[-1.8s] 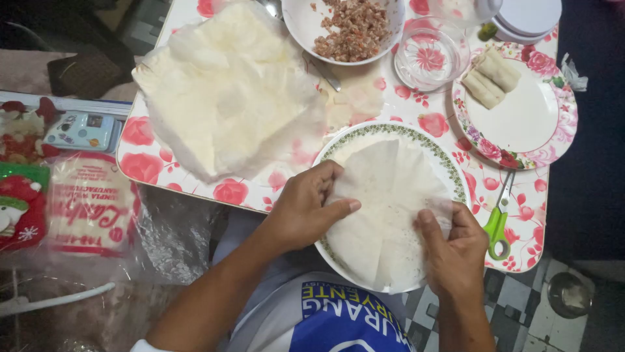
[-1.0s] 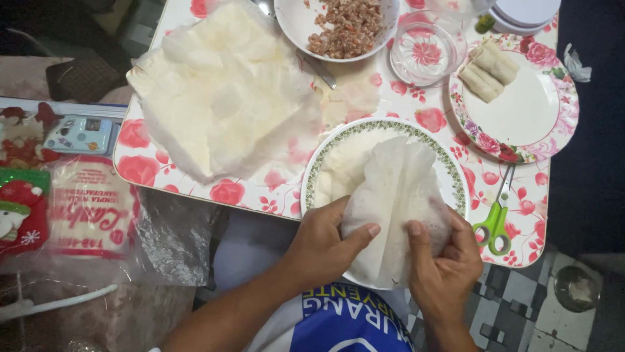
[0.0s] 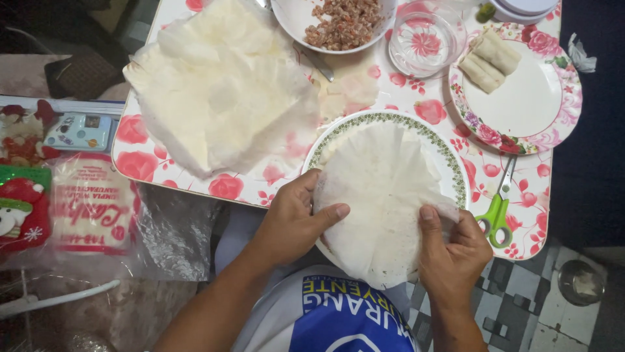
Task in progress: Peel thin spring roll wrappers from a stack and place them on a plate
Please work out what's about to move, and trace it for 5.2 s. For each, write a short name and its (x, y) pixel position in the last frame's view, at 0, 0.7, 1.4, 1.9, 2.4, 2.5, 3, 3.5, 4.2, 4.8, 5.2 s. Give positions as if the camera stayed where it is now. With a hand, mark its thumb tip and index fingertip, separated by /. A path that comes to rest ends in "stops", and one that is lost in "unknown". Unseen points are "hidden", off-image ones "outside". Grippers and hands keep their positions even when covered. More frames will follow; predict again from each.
thin round spring roll wrapper: (386, 207) (393, 209) (406, 210) (399, 195) (399, 197) (398, 197) (395, 205) (396, 209) (401, 227) (399, 235) (399, 239)
thin stack of round spring roll wrappers: (371, 203) (381, 203) (394, 204) (390, 190) (383, 190) (381, 191) (371, 196) (371, 199) (369, 207) (357, 209) (353, 212)
left hand: (348, 207)/(350, 180) (357, 201)/(344, 157) (360, 196)/(372, 186) (378, 213)/(376, 178) (358, 205)/(362, 173) (355, 207)/(360, 173) (343, 210)/(352, 179) (344, 202)/(349, 186) (355, 218)/(357, 168) (336, 217)/(347, 171) (335, 216)/(348, 170)
right hand: (427, 209)/(432, 207) (397, 226)/(429, 191) (425, 225)/(431, 205) (403, 218)/(429, 185) (415, 217)/(435, 189) (416, 217)/(434, 189) (416, 222)/(434, 191) (422, 225)/(435, 195) (415, 232)/(434, 199) (410, 237)/(425, 208) (410, 240)/(423, 210)

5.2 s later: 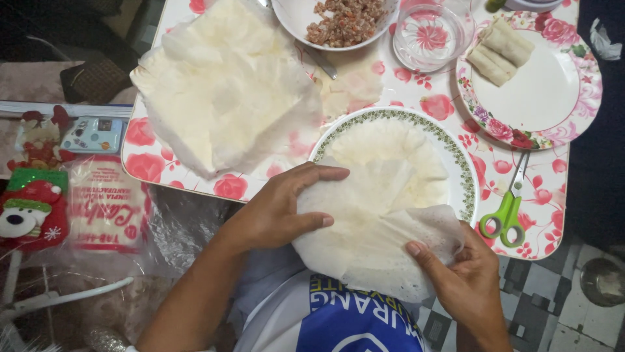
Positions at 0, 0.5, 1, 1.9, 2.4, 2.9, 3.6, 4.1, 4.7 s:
thin round spring roll wrapper: (398, 242) (399, 245) (405, 246) (400, 249) (403, 250) (403, 237) (398, 228) (397, 227) (396, 235)
thin stack of round spring roll wrappers: (352, 215) (350, 215) (363, 210) (353, 209) (353, 210) (357, 203) (350, 201) (348, 199) (352, 204)
left hand: (332, 220)/(345, 173) (329, 218)/(345, 172) (346, 213)/(354, 193) (333, 222)/(344, 181) (334, 222)/(347, 181) (342, 229)/(349, 168) (326, 221)/(339, 165) (323, 220)/(344, 165) (342, 229)/(351, 176)
right hand: (411, 243)/(425, 212) (410, 243)/(419, 215) (407, 256)/(435, 219) (398, 258)/(419, 216) (404, 256)/(424, 216) (392, 262)/(434, 209) (398, 251)/(432, 201) (404, 251)/(431, 204) (404, 242)/(416, 209)

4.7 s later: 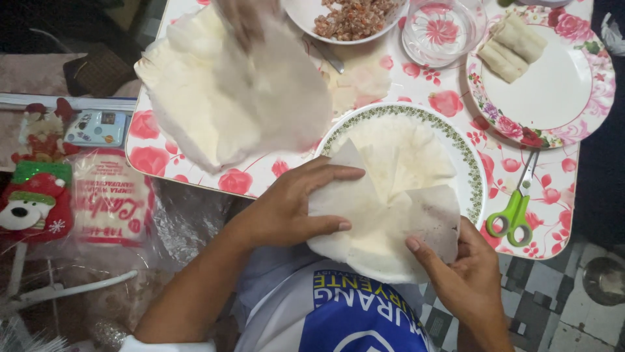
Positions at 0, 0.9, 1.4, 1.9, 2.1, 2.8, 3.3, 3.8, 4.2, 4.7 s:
thin round spring roll wrapper: (402, 233) (410, 233) (411, 231) (414, 224) (413, 222) (417, 223) (417, 222) (423, 228) (455, 238) (443, 223)
thin stack of round spring roll wrappers: (359, 201) (352, 205) (345, 198) (339, 190) (334, 186) (324, 177) (311, 173) (304, 179) (317, 190) (315, 184)
left hand: (349, 227)/(359, 173) (338, 203)/(344, 167) (327, 197)/(328, 160) (320, 192)/(318, 155) (317, 189)/(312, 155) (306, 181)/(297, 146) (295, 178)/(285, 145) (289, 183)/(282, 148) (298, 186)/(292, 158) (295, 192)/(286, 161)
right hand: (410, 240)/(423, 207) (428, 235)/(440, 216) (430, 234)/(442, 217) (432, 234)/(444, 219) (433, 235)/(445, 222) (437, 234)/(450, 220) (439, 234)/(450, 221) (451, 245)/(462, 227) (507, 243)/(532, 237) (494, 231)/(507, 235)

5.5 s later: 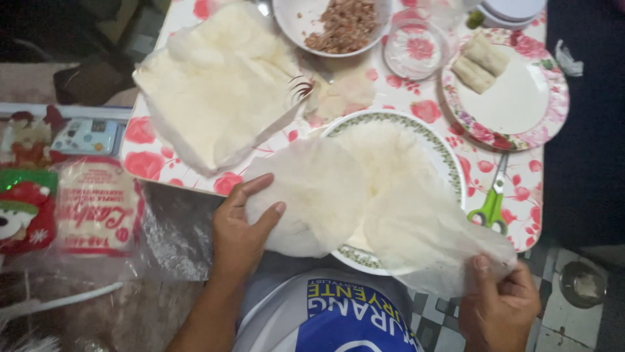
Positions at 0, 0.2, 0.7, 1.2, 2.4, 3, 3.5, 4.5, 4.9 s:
thin round spring roll wrapper: (430, 237) (416, 235) (406, 211) (539, 166) (330, 105) (278, 106) (266, 99) stops
thin stack of round spring roll wrappers: (305, 198) (305, 197) (303, 198) (289, 212) (296, 246) (286, 246) (289, 243) (405, 227) (407, 229)
left hand: (280, 204)/(270, 177) (277, 201)/(266, 179) (280, 199)/(266, 176) (270, 221)/(259, 189) (289, 278)/(294, 249) (277, 270)/(280, 244) (280, 263)/(285, 235) (437, 235)/(436, 185) (436, 226)/(441, 191)
right hand: (482, 257)/(486, 259) (463, 267)/(466, 251) (450, 233)/(453, 223) (580, 139)/(585, 136) (316, 56)/(324, 54) (254, 53)/(257, 64) (224, 57)/(228, 36) (462, 244)/(457, 220) (452, 269)/(457, 240)

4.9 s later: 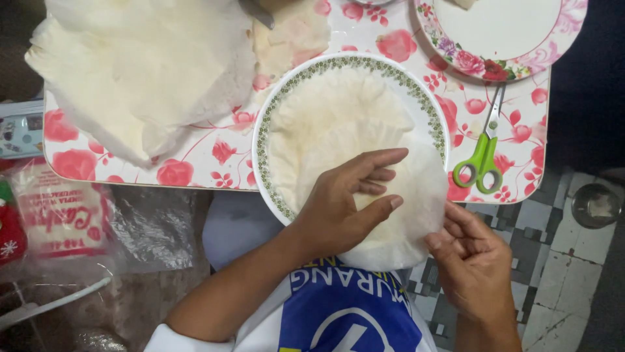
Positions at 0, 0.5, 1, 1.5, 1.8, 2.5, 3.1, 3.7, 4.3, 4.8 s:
thin stack of round spring roll wrappers: (373, 200) (381, 194) (378, 192) (385, 197) (389, 193) stops
left hand: (398, 200)/(403, 154) (350, 254)/(361, 215) (340, 247)/(351, 235) (351, 244)/(368, 253) (386, 262)/(391, 255) (383, 266)/(393, 257) (364, 266)/(371, 254) (333, 248)/(334, 239) (359, 273)/(358, 257) (399, 277)/(412, 246)
right hand: (429, 237)/(438, 201) (443, 216)/(459, 190) (416, 253)/(434, 224) (408, 263)/(435, 227) (413, 266)/(427, 235) (404, 265)/(424, 237) (408, 264)/(421, 241) (408, 266)/(446, 233) (405, 266)/(442, 233) (407, 263)/(440, 230)

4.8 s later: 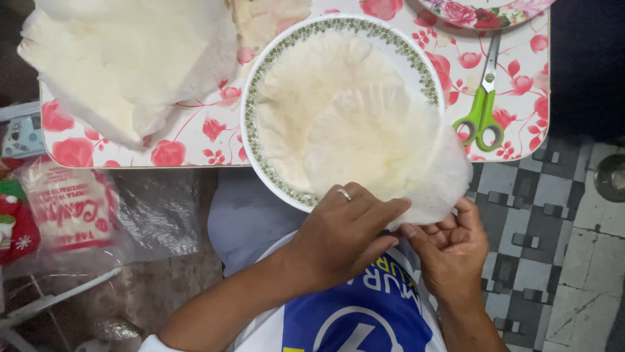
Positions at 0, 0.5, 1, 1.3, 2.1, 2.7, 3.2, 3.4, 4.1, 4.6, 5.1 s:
left hand: (397, 237)/(407, 203) (401, 221)/(414, 210) (398, 218)/(410, 205) (399, 224)/(408, 210) (405, 235)/(414, 215) (404, 239)/(411, 212) (402, 229)/(408, 206) (409, 229)/(412, 205) (401, 216)/(413, 200) (406, 226)/(414, 195) (401, 211)/(413, 192)
right hand: (407, 228)/(441, 193) (421, 230)/(449, 195) (418, 234)/(456, 186) (418, 232)/(452, 191) (418, 234)/(452, 195) (412, 235)/(449, 197) (408, 225)/(443, 190) (406, 225)/(442, 189) (400, 222)/(438, 192) (403, 226)/(439, 199) (409, 230)/(443, 203)

